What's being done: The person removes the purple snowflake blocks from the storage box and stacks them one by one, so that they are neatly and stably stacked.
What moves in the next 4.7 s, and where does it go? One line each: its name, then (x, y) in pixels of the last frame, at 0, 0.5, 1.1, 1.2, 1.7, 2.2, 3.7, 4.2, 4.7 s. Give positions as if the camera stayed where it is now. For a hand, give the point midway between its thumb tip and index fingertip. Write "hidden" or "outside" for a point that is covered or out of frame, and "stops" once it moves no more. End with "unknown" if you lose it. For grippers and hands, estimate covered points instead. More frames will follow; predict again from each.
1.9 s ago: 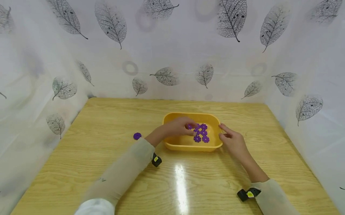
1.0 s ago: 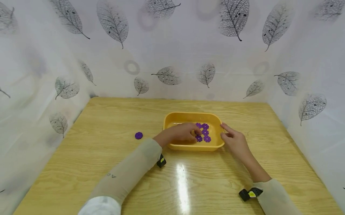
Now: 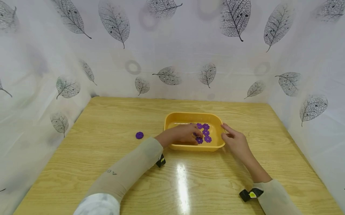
purple snowflake block: (199, 140) (199, 140) (201, 133) (200, 131) (188, 123) (167, 122) (139, 135) stops
left hand: (201, 143) (200, 141) (202, 134) (202, 132) (189, 125) (168, 124) (139, 136) stops

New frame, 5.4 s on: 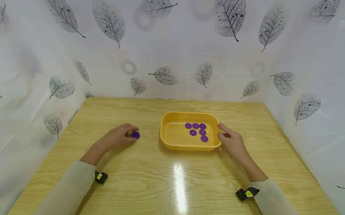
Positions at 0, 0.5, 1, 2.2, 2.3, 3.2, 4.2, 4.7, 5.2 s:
left hand: (137, 136) (148, 123) (172, 119) (195, 131) (195, 132) (194, 135) (194, 135) (194, 135) (197, 134)

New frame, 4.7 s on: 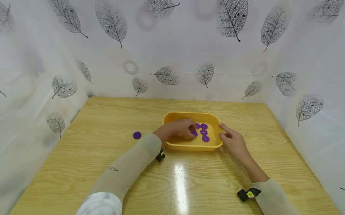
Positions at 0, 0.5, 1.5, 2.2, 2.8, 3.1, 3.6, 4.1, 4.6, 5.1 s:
purple snowflake block: (194, 134) (196, 132) (189, 121) (161, 121) (139, 127) (135, 132) stops
left hand: (195, 135) (199, 134) (191, 123) (163, 123) (140, 129) (136, 133) (137, 135) (137, 135) (138, 133) (154, 122)

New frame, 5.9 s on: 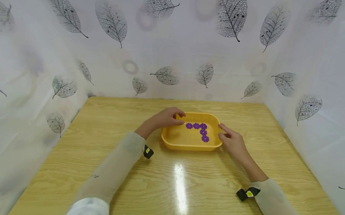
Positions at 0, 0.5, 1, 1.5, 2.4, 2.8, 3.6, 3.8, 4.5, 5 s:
purple snowflake block: (189, 126) (189, 126) (190, 127) (190, 130) (193, 129) (195, 126) (179, 119) (171, 121) (144, 127) (135, 130)
left hand: (184, 120) (190, 123) (190, 128) (192, 130) (194, 132) (196, 128) (180, 122) (172, 123) (145, 129) (136, 131)

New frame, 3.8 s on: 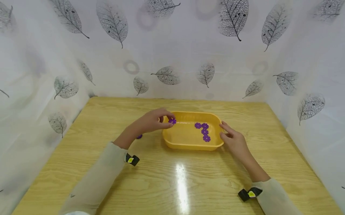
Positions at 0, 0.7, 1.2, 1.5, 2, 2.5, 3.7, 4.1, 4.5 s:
purple snowflake block: (172, 121) (145, 127) (136, 130) (137, 133) stops
left hand: (173, 123) (146, 129) (137, 131) (137, 133) (137, 134) (138, 134) (148, 119) (168, 114) (189, 111)

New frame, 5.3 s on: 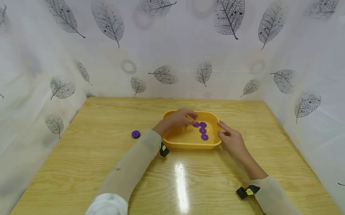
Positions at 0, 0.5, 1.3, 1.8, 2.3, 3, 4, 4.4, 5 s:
purple snowflake block: (196, 124) (196, 125) (195, 129) (195, 131) (194, 132) (194, 131) stops
left hand: (196, 121) (195, 125) (196, 130) (196, 131) (195, 134) (195, 132) stops

